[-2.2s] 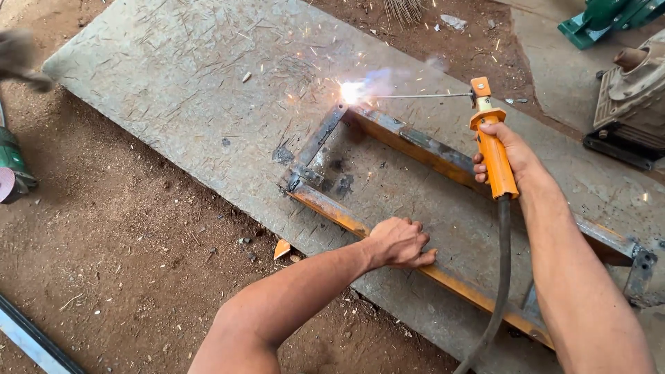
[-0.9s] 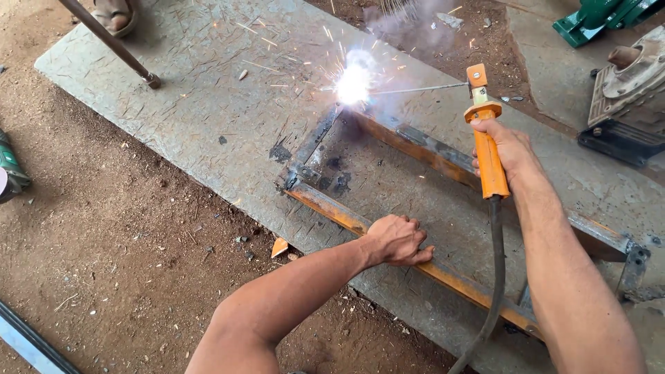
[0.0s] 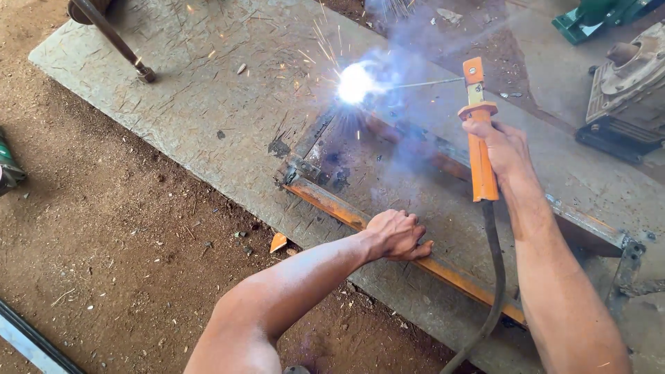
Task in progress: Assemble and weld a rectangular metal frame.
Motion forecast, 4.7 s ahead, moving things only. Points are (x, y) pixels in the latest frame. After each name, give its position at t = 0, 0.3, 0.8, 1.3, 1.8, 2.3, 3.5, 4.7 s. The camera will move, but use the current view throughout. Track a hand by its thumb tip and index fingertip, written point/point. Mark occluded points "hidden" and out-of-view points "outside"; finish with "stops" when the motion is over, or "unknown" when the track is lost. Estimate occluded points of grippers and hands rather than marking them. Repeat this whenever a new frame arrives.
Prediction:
orange welding electrode holder: (479, 125) (483, 137) (369, 296) (356, 305) (354, 297) stops
rusty rectangular steel frame: (452, 218) (449, 216) (450, 241) stops
left hand: (431, 246)/(410, 238) (430, 244)/(412, 235) (360, 364)/(380, 354) (368, 321)/(385, 294) (364, 307)/(381, 288) (366, 307)/(377, 285) (367, 306)/(380, 285) (369, 304)/(385, 290)
right hand: (469, 126)/(470, 131) (461, 150)/(490, 127) (369, 305)/(374, 278) (358, 319)/(341, 303) (356, 307)/(341, 293) stops

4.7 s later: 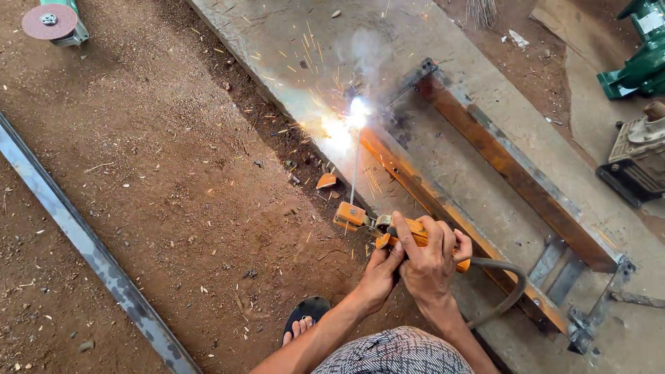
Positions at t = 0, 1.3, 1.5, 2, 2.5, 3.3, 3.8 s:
orange welding electrode holder: (395, 231) (399, 231) (400, 231) outside outside outside outside
rusty rectangular steel frame: (490, 203) (490, 203) (490, 203) (490, 203) (523, 221) (497, 224) (507, 238)
left hand: (399, 244)/(413, 238) (403, 244)/(414, 235) (405, 244)/(415, 234) (452, 323)/(459, 305) (466, 257)/(476, 242) (462, 249)/(451, 240) (484, 223)/(473, 215)

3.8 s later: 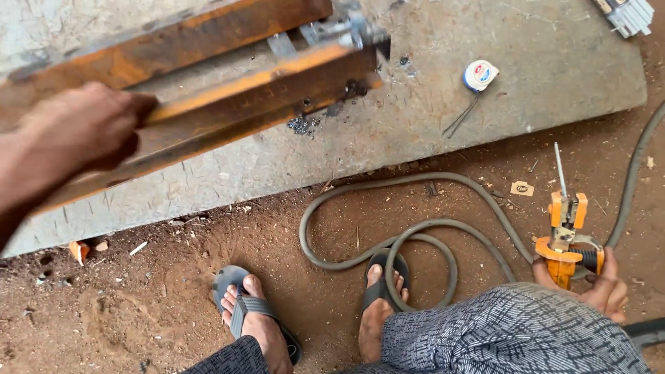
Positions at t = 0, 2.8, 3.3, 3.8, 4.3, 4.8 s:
orange welding electrode holder: (564, 249) hidden (575, 182) stops
rusty rectangular steel frame: (177, 93) hidden hidden (141, 44) (172, 41) (181, 25)
long dark rebar rod: hidden hidden hidden (373, 19) (369, 12) (367, 6)

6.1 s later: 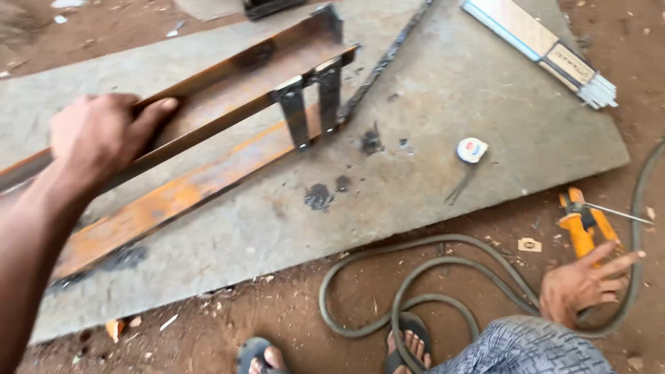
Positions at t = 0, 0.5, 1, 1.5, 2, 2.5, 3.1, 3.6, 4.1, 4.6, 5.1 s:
orange welding electrode holder: (584, 231) (562, 224) (517, 211) (384, 171) (346, 165) (341, 123) (335, 128) (330, 130) (330, 135) (336, 134) (336, 133)
rusty rectangular steel frame: (187, 166) (119, 168) (110, 165) (100, 179) (110, 177) (117, 173) (121, 174) stops
left hand: (169, 110)/(137, 132) (171, 93)/(140, 111) (166, 89)/(137, 112) (172, 98)/(139, 121) (178, 99)/(144, 122) (179, 97)/(144, 118) stops

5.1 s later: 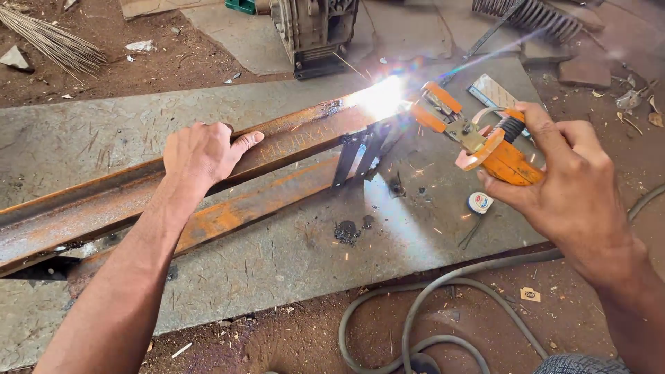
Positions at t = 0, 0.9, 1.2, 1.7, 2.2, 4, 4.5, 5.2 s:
orange welding electrode holder: (485, 144) (486, 143) (486, 142) (485, 142) (485, 141) (449, 222) (438, 218) (429, 217)
right hand: (486, 184)/(519, 106) (486, 183)/(518, 105) (485, 182)/(517, 105) (485, 181)/(518, 105) (482, 182)/(518, 105) (441, 229)/(458, 200) (427, 232)/(441, 194) (424, 237)/(436, 193)

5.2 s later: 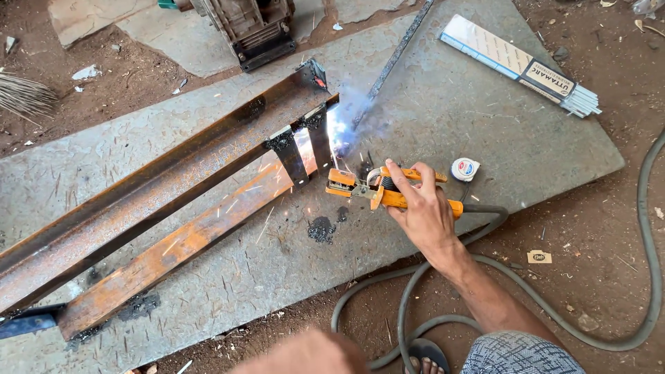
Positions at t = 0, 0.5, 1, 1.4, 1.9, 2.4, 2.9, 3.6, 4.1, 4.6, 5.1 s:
orange welding electrode holder: (390, 192) (387, 191) (386, 191) (385, 192) (384, 191) (385, 192) (375, 188) (201, 328) (85, 343) (70, 301) (88, 287)
left hand: (337, 341)/(319, 336) (261, 364)/(253, 362) (259, 346)/(246, 349) (262, 346)/(245, 348) (263, 346)/(243, 348) (255, 350)/(237, 351) outside outside outside outside outside
right hand: (390, 214)/(390, 166) (386, 212)/(386, 164) (383, 210)/(387, 164) (384, 210)/(386, 164) (384, 210)/(386, 164) (383, 210)/(386, 163) (380, 204)/(378, 166) (214, 326)/(179, 299) (106, 341)/(64, 313) (96, 307)/(55, 276) (103, 302)/(71, 259)

